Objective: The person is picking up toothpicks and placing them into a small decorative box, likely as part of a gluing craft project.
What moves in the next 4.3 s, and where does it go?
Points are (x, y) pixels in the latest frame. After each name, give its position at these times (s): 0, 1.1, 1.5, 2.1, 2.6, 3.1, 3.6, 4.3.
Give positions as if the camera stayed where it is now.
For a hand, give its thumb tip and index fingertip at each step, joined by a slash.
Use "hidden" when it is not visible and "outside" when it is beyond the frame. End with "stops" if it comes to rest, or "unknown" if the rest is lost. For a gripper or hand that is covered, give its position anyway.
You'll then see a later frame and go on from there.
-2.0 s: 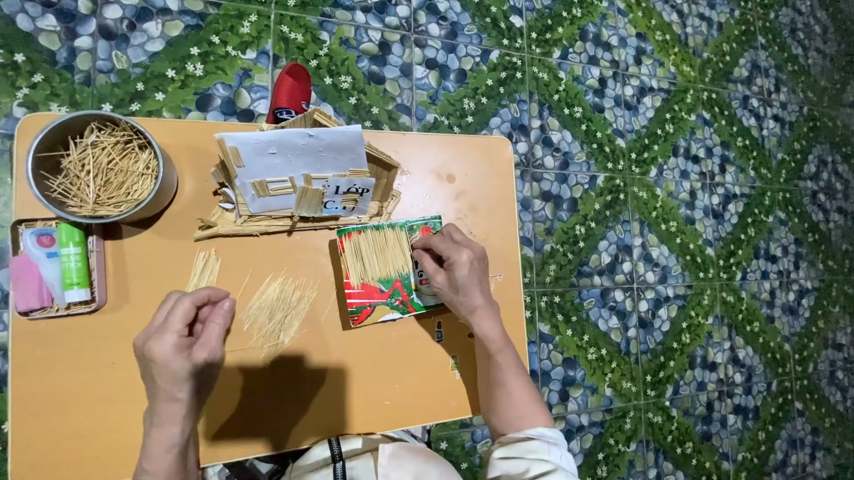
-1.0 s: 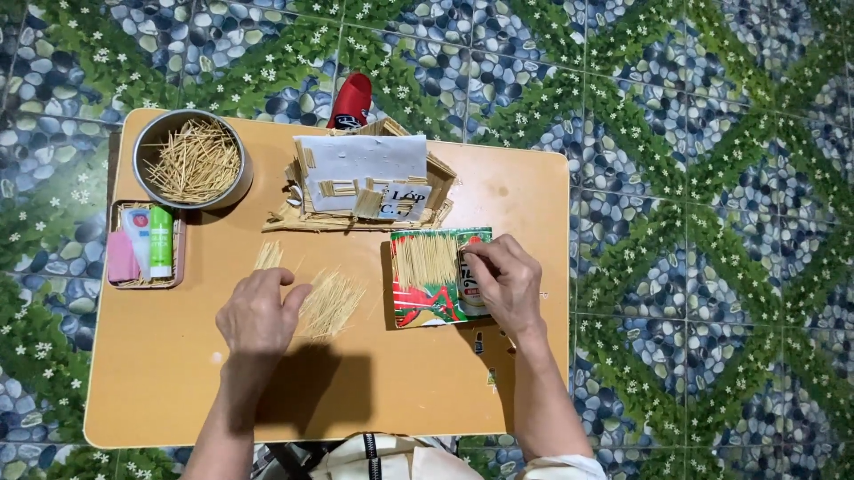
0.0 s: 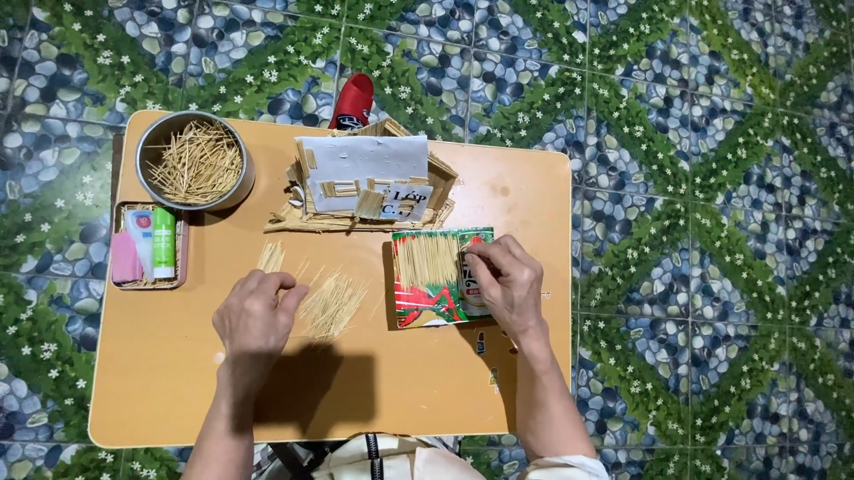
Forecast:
thin wooden toothpick: hidden hidden hidden (311, 286) (399, 323) (468, 261) (463, 266) hidden
left hand: (303, 288)/(290, 286) (296, 286)/(291, 285) (305, 290)/(296, 290) (312, 301)/(312, 303) (390, 344)/(396, 339) (347, 319)/(351, 310) (285, 303)/(286, 297) (298, 293)/(292, 293)
right hand: (470, 256)/(467, 251) (469, 255)/(465, 253) (468, 256)/(464, 254) (454, 272)/(447, 272) (410, 328)/(408, 330) (476, 263)/(476, 268) (477, 272)/(474, 272) (470, 269)/(462, 270)

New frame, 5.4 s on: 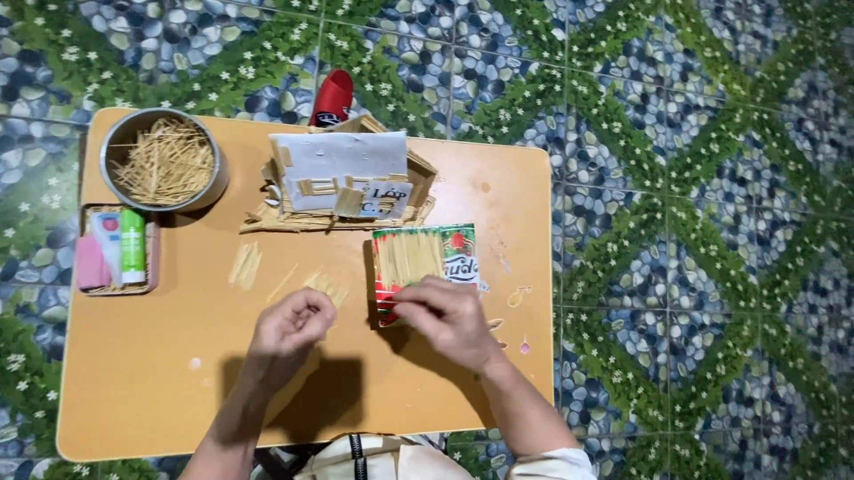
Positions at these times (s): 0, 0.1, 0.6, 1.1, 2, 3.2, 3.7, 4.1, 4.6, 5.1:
thin wooden toothpick: (334, 309) (363, 319) (449, 258) (455, 252) (456, 251) hidden hidden hidden hidden hidden
thin wooden toothpick: hidden hidden hidden hidden hidden hidden hidden (287, 287) (363, 318) (450, 254)
left hand: (329, 316)/(332, 318) (344, 331)/(352, 329) (343, 326)/(349, 321) (288, 306)/(287, 302) (274, 302)/(272, 296) (299, 315)/(304, 306) (280, 295)/(272, 290) (287, 294)/(280, 299) (353, 331)/(358, 336) (325, 321)/(329, 308)
right hand: (399, 306)/(395, 304) (389, 320)/(382, 309) (455, 261)/(456, 269) (474, 248)/(477, 252) (473, 245)/(478, 218) (355, 331)/(339, 299) (413, 293)/(405, 268) (397, 300)/(392, 283) (373, 316)/(370, 317) (458, 247)/(464, 259)

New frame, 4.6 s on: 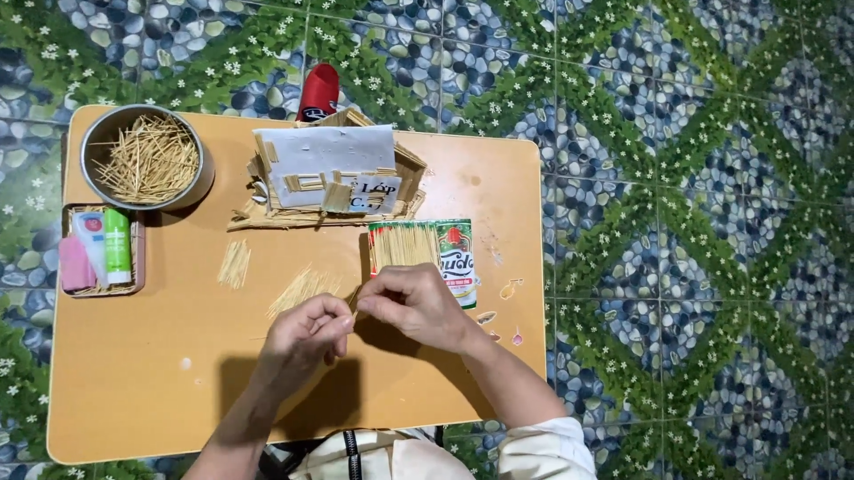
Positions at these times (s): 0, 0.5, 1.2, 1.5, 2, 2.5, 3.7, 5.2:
thin wooden toothpick: (355, 309) (441, 243) (443, 244) hidden hidden hidden hidden hidden
thin wooden toothpick: hidden hidden hidden hidden hidden (285, 271) (322, 296) (442, 249)
left hand: (345, 323)/(350, 328) (316, 314)/(321, 300) (277, 300)/(275, 288) (239, 285)/(240, 275) (276, 287)/(266, 287) (278, 283)/(269, 283) (313, 299)/(319, 307) (337, 323)/(342, 309)
right hand: (364, 307)/(362, 308) (449, 235)/(455, 247) (455, 233)/(460, 240) (453, 232)/(453, 242) (447, 238)/(446, 242) (442, 243)/(441, 245) (385, 289)/(381, 288) (454, 239)/(461, 243)

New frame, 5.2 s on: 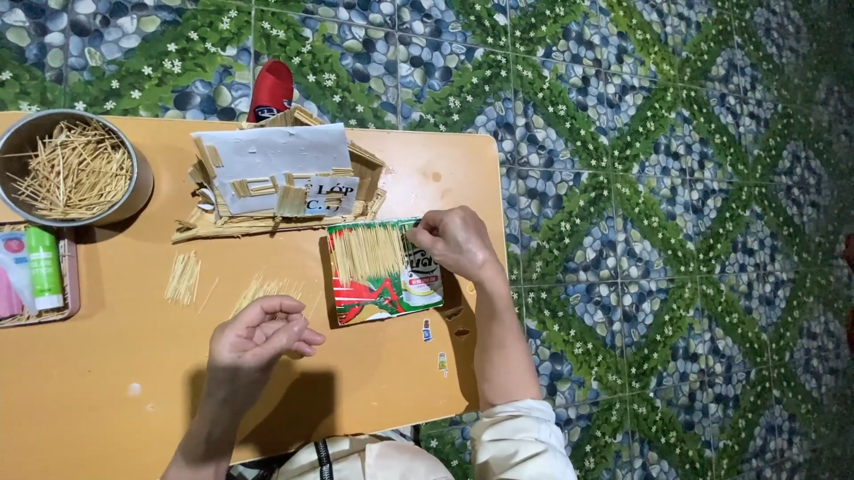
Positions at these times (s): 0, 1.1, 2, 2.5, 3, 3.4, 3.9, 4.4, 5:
thin wooden toothpick: hidden hidden hidden hidden hidden (233, 287) (321, 315) (416, 244) (411, 248)
left hand: (297, 329)/(303, 313) (232, 330)/(242, 329) (275, 345)/(273, 337) (222, 298)/(208, 298) (214, 300)/(202, 298) (233, 304)/(225, 306) (318, 332)/(326, 333) (277, 326)/(283, 317) (206, 315)/(204, 306)
right hand: (417, 235)/(424, 238) (416, 233)/(414, 246) (412, 249)/(408, 247) (411, 246)/(405, 252) (409, 252)/(404, 256) (394, 258)/(388, 265) (332, 321)/(330, 321) (429, 244)/(429, 245) (425, 246)/(423, 252)

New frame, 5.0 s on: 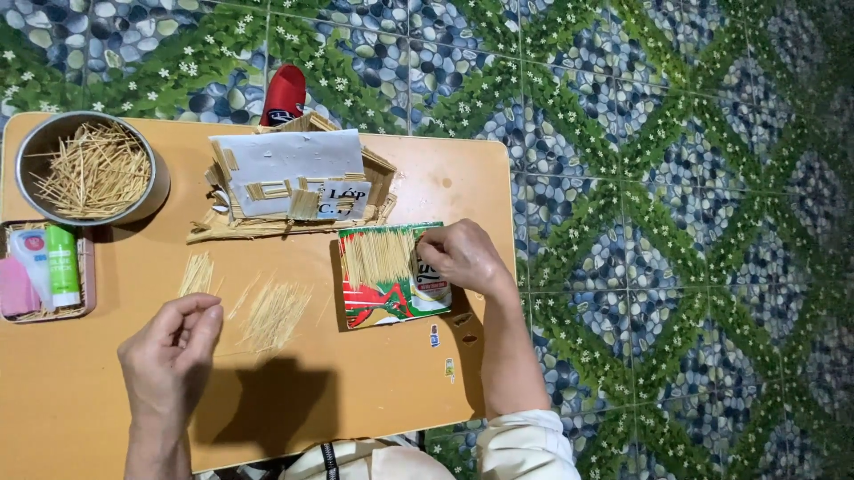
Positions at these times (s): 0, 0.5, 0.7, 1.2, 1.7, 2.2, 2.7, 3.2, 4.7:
thin wooden toothpick: hidden hidden hidden hidden hidden (240, 297) (263, 300) (323, 326) (418, 252)
left hand: (215, 314)/(213, 306) (235, 311)/(224, 307) (237, 305)/(232, 309) (254, 315)/(261, 319) (239, 318)/(238, 310) (246, 301)/(235, 297) (257, 312)/(262, 315) (317, 338)/(326, 342) (288, 330)/(295, 324)
right hand: (429, 249)/(427, 255) (424, 241)/(424, 256) (423, 245)/(421, 258) (368, 295)/(362, 299) (347, 317)/(336, 316) (362, 308)/(357, 307) (346, 318)/(341, 316) (332, 323)/(331, 325) (429, 245)/(433, 251)

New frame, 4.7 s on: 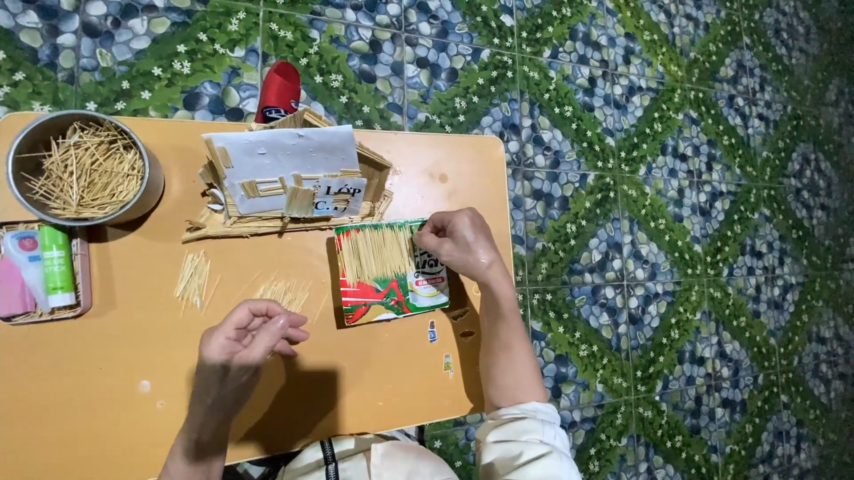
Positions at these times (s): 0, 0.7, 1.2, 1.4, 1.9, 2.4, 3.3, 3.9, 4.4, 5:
thin wooden toothpick: hidden hidden hidden (246, 285) (324, 314) (415, 237) (417, 242) hidden hidden hidden
left hand: (281, 326)/(288, 320) (213, 313)/(214, 304) (234, 295)/(225, 294) (239, 294)/(234, 301) (318, 322)/(317, 324) (298, 324)/(304, 314) (235, 318)/(235, 314) (240, 315)/(238, 310) (242, 319)/(239, 312) (242, 322)/(239, 313)
right hand: (423, 240)/(427, 246) (426, 236)/(425, 244) (424, 236)/(422, 249) (422, 238)/(420, 249) (331, 326)/(324, 319) (417, 249)/(420, 256) (431, 238)/(432, 244) (425, 253)/(442, 247) (431, 252)/(443, 246) (428, 245)/(453, 242)

